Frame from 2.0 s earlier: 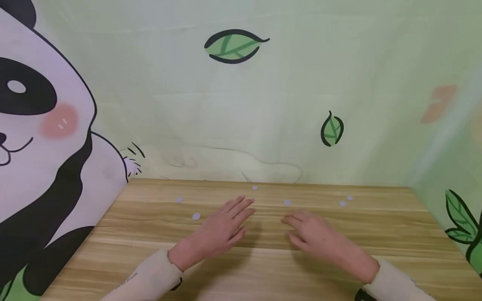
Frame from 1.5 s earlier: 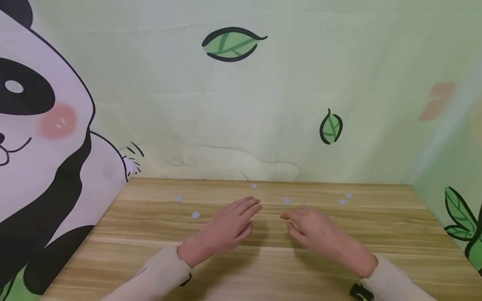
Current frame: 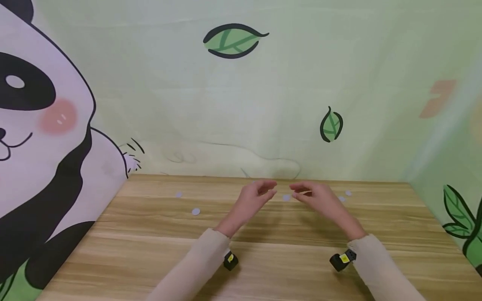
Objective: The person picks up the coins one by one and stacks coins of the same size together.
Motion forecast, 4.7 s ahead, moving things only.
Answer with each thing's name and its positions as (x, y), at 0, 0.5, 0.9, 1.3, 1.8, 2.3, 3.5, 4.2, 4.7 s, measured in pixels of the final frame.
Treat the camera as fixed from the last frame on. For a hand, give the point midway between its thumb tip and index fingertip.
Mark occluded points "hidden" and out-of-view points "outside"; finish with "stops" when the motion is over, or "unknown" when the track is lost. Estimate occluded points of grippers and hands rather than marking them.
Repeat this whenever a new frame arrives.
silver coin: (286, 198) (286, 198) (286, 198) (286, 198) (286, 197) (286, 197) (285, 204) (282, 211) (278, 222)
left hand: (271, 183) (274, 184) (275, 184) (276, 190) (279, 193) (279, 193) (278, 199) (276, 206) (272, 216)
right hand: (285, 187) (288, 187) (286, 186) (284, 190) (282, 193) (282, 193) (281, 199) (279, 206) (275, 216)

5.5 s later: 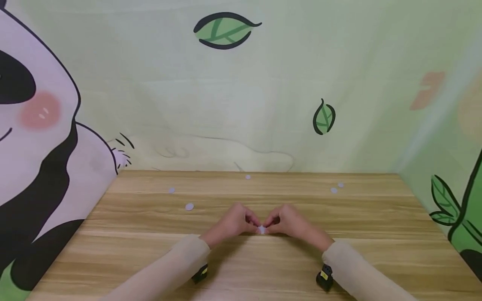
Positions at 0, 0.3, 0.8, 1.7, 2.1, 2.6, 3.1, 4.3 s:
left hand: (257, 223) (256, 225) (255, 225) (256, 221) (257, 221) (254, 221) (204, 193) (193, 203)

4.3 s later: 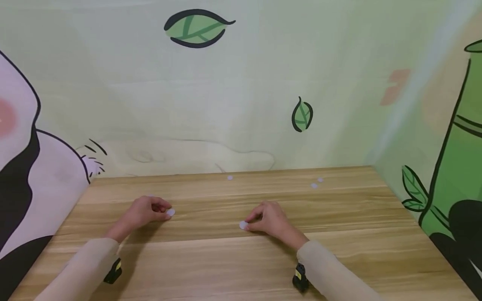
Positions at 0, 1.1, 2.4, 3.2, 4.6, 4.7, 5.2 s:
silver coin: (171, 212) (171, 212) (169, 213) (181, 210) (192, 205) (194, 205) (205, 208)
left hand: (175, 208) (175, 209) (173, 208) (183, 206) (194, 202) (195, 202) (205, 204)

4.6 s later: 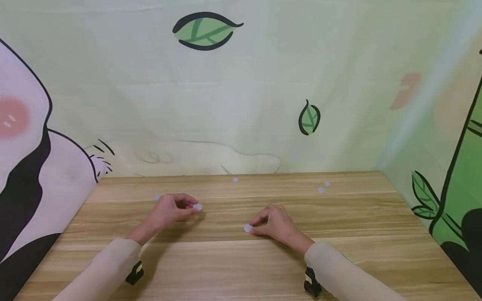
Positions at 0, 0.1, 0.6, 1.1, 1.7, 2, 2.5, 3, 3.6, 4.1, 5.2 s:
silver coin: (197, 207) (199, 207) (210, 209) (217, 211) (225, 215) (230, 215) (234, 215) (238, 215) (242, 217) (245, 218) (245, 224)
left hand: (199, 203) (200, 203) (210, 205) (216, 207) (225, 210) (228, 211) (232, 211) (236, 210) (239, 212) (242, 213) (243, 220)

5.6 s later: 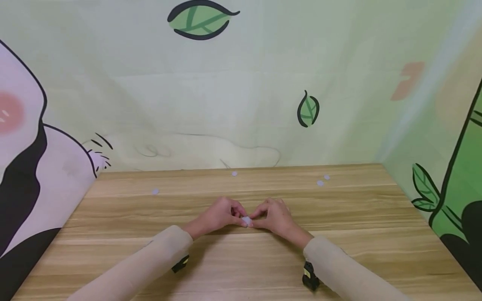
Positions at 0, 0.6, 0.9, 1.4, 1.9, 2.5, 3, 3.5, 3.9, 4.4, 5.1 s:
right hand: (245, 216) (247, 215) (248, 215) (248, 216) (247, 216) (247, 215) (249, 214) (251, 202) (266, 193) (291, 176) (309, 173)

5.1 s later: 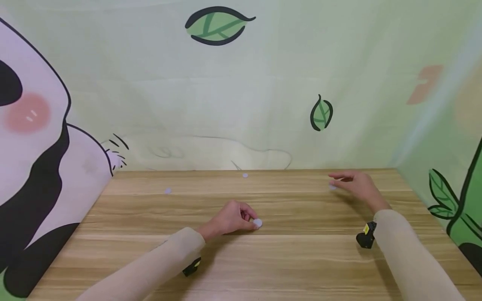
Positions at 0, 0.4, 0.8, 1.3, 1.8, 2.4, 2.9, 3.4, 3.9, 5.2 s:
right hand: (320, 176) (320, 177) (320, 182) (322, 182) stops

